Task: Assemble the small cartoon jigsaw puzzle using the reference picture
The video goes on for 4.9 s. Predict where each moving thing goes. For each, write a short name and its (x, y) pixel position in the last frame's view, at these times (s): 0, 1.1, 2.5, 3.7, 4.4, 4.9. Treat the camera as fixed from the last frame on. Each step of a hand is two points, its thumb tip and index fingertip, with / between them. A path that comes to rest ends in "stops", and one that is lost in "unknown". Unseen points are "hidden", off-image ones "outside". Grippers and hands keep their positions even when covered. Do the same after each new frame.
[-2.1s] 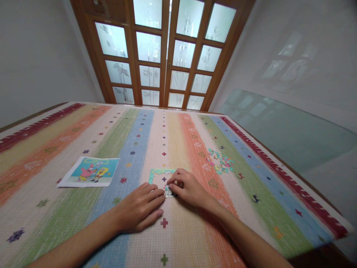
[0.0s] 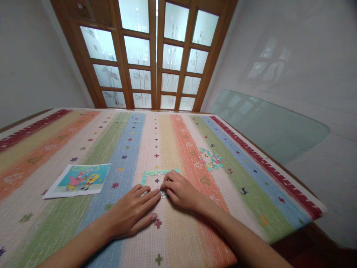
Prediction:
small teal patterned puzzle piece: hidden hidden hidden (205, 151) (180, 171) (168, 187)
right hand: (165, 188)/(161, 193) (215, 150)/(212, 150) (205, 152)/(202, 153) (206, 148)/(204, 148) (180, 169)/(181, 171) (170, 188)/(170, 189)

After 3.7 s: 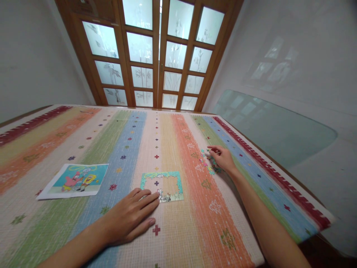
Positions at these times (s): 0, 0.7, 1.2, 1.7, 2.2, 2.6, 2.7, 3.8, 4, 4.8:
small teal patterned puzzle piece: (208, 153) (181, 175) (168, 190) (164, 192) stops
right hand: (208, 150)/(206, 150) (181, 172)/(183, 174) (170, 192)/(170, 193) (166, 193)/(165, 194) (167, 197)/(164, 197) (166, 203)/(162, 200) (166, 203)/(162, 200) (172, 199)/(164, 199) (172, 198)/(164, 198) (181, 179)/(177, 183)

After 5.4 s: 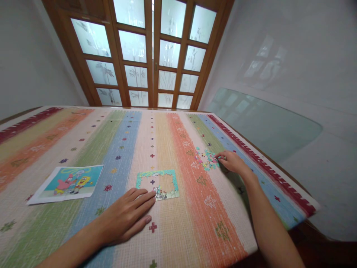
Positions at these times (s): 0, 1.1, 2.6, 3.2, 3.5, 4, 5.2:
small pink and blue puzzle piece: hidden (223, 160) (218, 160) (165, 181) (158, 183) (155, 184) (154, 186)
right hand: (220, 159)/(214, 159) (223, 160)/(226, 163) (221, 160)/(220, 161) (166, 182)/(165, 181) (160, 185)/(157, 183) (156, 184)/(154, 184) (162, 192)/(154, 192)

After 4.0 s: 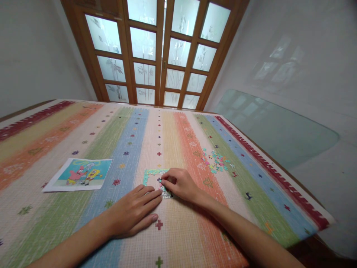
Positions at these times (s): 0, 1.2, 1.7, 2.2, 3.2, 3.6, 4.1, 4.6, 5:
small pale multicolored puzzle piece: hidden hidden hidden hidden hidden (231, 165) (196, 161) (167, 175) (167, 176)
right hand: (162, 182)/(161, 182) (169, 190)/(160, 190) (170, 188)/(161, 189) (169, 191)/(161, 190) (237, 165)/(235, 166) (233, 167)/(233, 167) (196, 163)/(196, 164) (170, 175)/(166, 177) (170, 176)/(163, 175)

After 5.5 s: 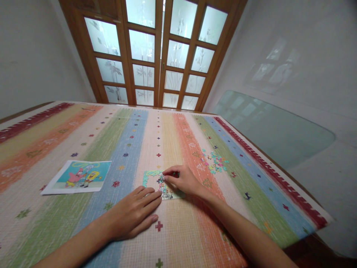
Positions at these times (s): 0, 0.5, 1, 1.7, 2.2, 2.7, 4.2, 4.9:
right hand: (165, 179)/(160, 177) (164, 177)/(160, 178) (165, 186)/(158, 185) (165, 187)/(160, 186) (166, 187)/(160, 184) (167, 185)/(160, 183) (168, 187)/(160, 183) (187, 162)/(184, 161)

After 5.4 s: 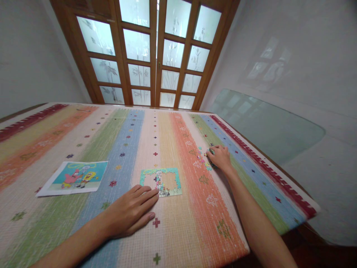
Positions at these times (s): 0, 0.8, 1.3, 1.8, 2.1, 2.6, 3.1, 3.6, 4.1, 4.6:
small light blue puzzle piece: (206, 154) (192, 152) (165, 175) (162, 176) stops
left hand: (152, 213)/(161, 200) (152, 213)/(161, 198) (153, 209)/(161, 192) (155, 201)/(163, 182) stops
right hand: (208, 152)/(208, 151) (191, 154)/(192, 152) (166, 178)/(166, 175) (163, 180)/(163, 176) (162, 180)/(163, 176) (163, 179)/(162, 178) (162, 178)/(161, 179) (162, 179)/(160, 183) stops

